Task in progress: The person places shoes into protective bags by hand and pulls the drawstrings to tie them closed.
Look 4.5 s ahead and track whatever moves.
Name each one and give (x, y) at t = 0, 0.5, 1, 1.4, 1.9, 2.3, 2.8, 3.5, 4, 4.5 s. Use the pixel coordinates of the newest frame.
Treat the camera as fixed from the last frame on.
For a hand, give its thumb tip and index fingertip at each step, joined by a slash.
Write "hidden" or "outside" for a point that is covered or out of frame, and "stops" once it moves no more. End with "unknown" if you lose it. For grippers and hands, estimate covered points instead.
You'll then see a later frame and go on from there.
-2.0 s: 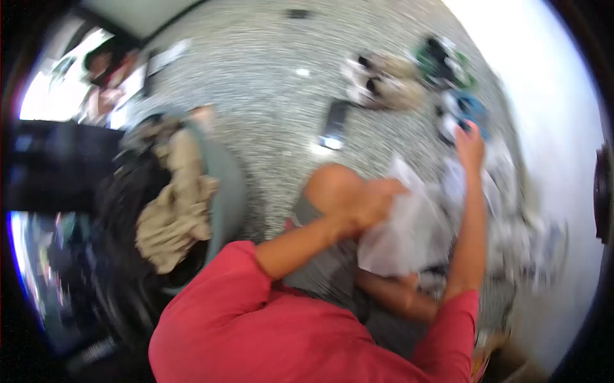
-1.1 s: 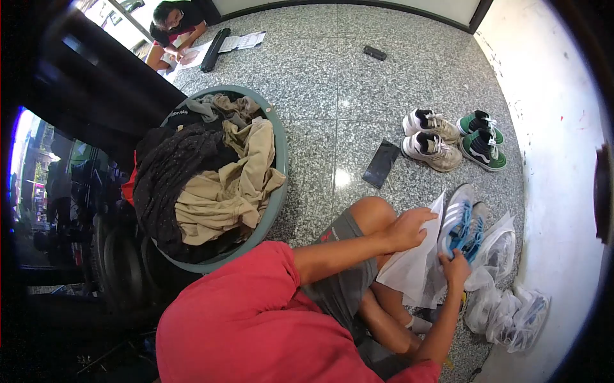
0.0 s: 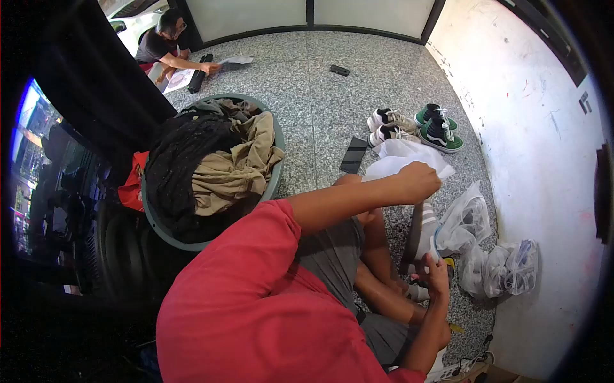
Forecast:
pair of grey sneakers with blue laces: (423, 237) (418, 301) (409, 324) (419, 315) (416, 322) (429, 310) (428, 294) (427, 293) stops
white translucent drawstring shoe bag: (405, 160) (406, 203) (422, 232) (430, 233) (428, 241) (416, 211) (415, 247) (415, 244) (424, 240) (425, 237)
left hand: (422, 189)/(423, 188) (406, 241)/(413, 241) (407, 268)/(422, 274) (419, 267)/(437, 271) (417, 286)/(432, 291) (451, 281)/(453, 279) (452, 258)/(448, 256) (461, 254)/(457, 251) (469, 265)/(469, 254) (470, 257)/(472, 252)
right hand: (428, 253)/(424, 258) (408, 349)/(427, 339) outside/(418, 376) (402, 364)/(417, 360) (406, 360)/(422, 355) (444, 343)/(442, 325) (456, 335)/(445, 315) (451, 330)/(446, 313) (442, 332)/(437, 308) (439, 330)/(435, 309)

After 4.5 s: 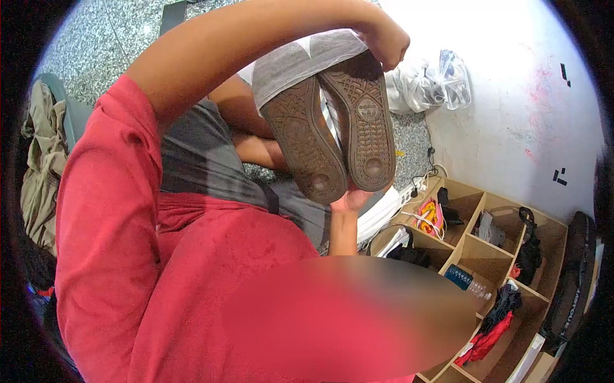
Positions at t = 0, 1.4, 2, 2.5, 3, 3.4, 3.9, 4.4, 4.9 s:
pair of grey sneakers with blue laces: (334, 124) (366, 110) (402, 116) (410, 125) (421, 124) (422, 126) (427, 123) (438, 137) (400, 143)
white translucent drawstring shoe bag: (302, 59) (334, 5) (364, 3) (361, 10) (357, 2) (353, 1) (353, 4) outside (296, 53)
left hand: (384, 68)/(384, 61) (335, 91)/(341, 28) (390, 49)/outside (392, 70)/outside (388, 74)/outside (397, 70)/outside (391, 55)/outside (341, 22)/outside (287, 98)/(288, 71)

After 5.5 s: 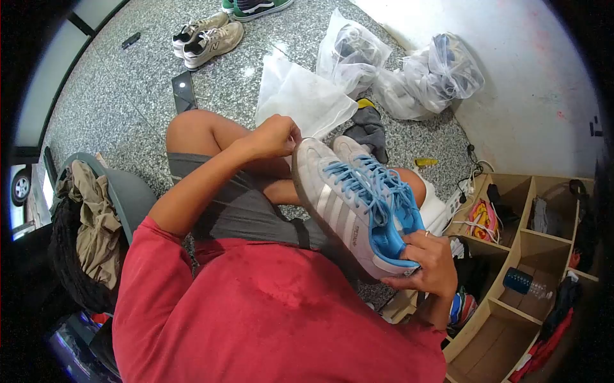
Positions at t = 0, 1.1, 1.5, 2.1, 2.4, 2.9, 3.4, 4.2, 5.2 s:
pair of grey sneakers with blue laces: (357, 204) (355, 198) (339, 181) (329, 158) (325, 147) (315, 137) (311, 108) (320, 92) (300, 99)
white translucent drawstring shoe bag: (299, 99) (307, 104) (306, 113) (310, 114) (309, 93) (319, 100) (318, 99) (317, 98) (297, 130)
left hand: (288, 145)/(294, 145) (247, 143)/(297, 118) (283, 169)/(334, 142) (323, 160)/(346, 147) (321, 128)/(337, 114) (338, 138)/(341, 134) (326, 152)/(342, 139) (269, 153)/(247, 122) (262, 181)/(244, 150)
right hand: (388, 280)/(405, 259) (395, 268)/(416, 247) (340, 240)/(360, 222) (307, 187)/(323, 173) (301, 188)/(318, 177) (305, 185)/(320, 171) (293, 166)/(314, 155) (339, 157)/(342, 139) (286, 148)/(307, 134)

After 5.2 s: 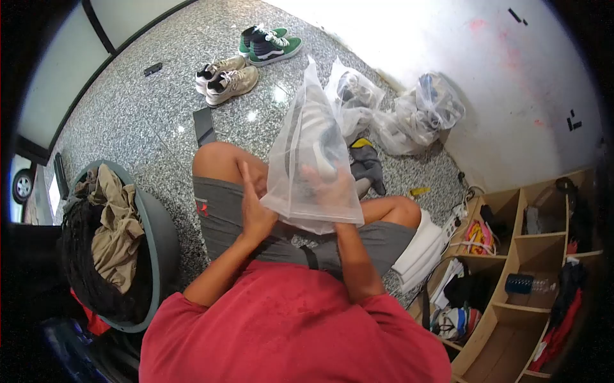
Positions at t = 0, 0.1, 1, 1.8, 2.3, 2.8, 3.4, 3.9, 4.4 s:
pair of grey sneakers with blue laces: (315, 134) (312, 133) (331, 166) (317, 163) (332, 170) stops
white translucent drawstring shoe bag: (313, 158) (314, 154) (323, 190) (320, 187) (338, 193) (336, 192) (342, 196) (344, 193) (351, 205)
left hand: (283, 201)/(269, 175) (297, 223)/(287, 195) (276, 218)/(272, 213) (286, 219)/(282, 193) (317, 240)/(323, 236) (316, 241)/(323, 238) (300, 234)/(305, 233) (396, 226)/(398, 222) (393, 227)/(393, 226)
right hand: (306, 170)/(320, 162) (304, 168)/(320, 162) (368, 233)/(368, 234) (381, 224)/(380, 216) (346, 251)/(338, 255) (323, 252)/(321, 257) (400, 212)/(397, 215) (398, 246)/(395, 247) (399, 233)/(396, 234)

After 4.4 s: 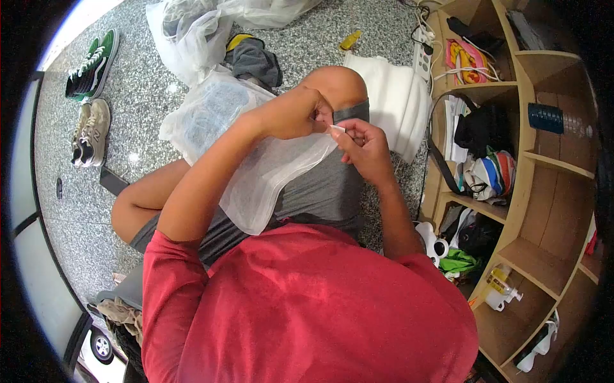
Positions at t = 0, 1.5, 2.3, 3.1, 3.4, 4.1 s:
pair of grey sneakers with blue laces: (216, 115) (216, 115) (216, 115) (216, 115) (202, 117) (128, 73)
white translucent drawstring shoe bag: (245, 148) (222, 119) (179, 130) (202, 125) (201, 128) (127, 86)
left hand: (321, 130)/(323, 126) (301, 143)/(302, 143) (208, 163)/(215, 168) (206, 222)/(159, 213) (208, 160)/(181, 157) (129, 89)/(116, 86)
right hand: (336, 132)/(335, 133) (397, 84)/(393, 101) (270, 67)/(279, 99) (263, 120)/(264, 120) (216, 123)/(216, 93) (114, 138)/(110, 118)

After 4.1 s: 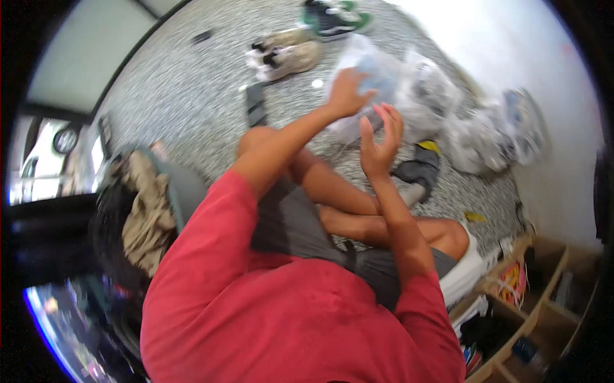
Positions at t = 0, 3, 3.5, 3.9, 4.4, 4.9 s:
pair of grey sneakers with blue laces: (372, 77) (344, 94) (344, 94) (344, 94) hidden hidden
white translucent drawstring shoe bag: (365, 84) (344, 97) stops

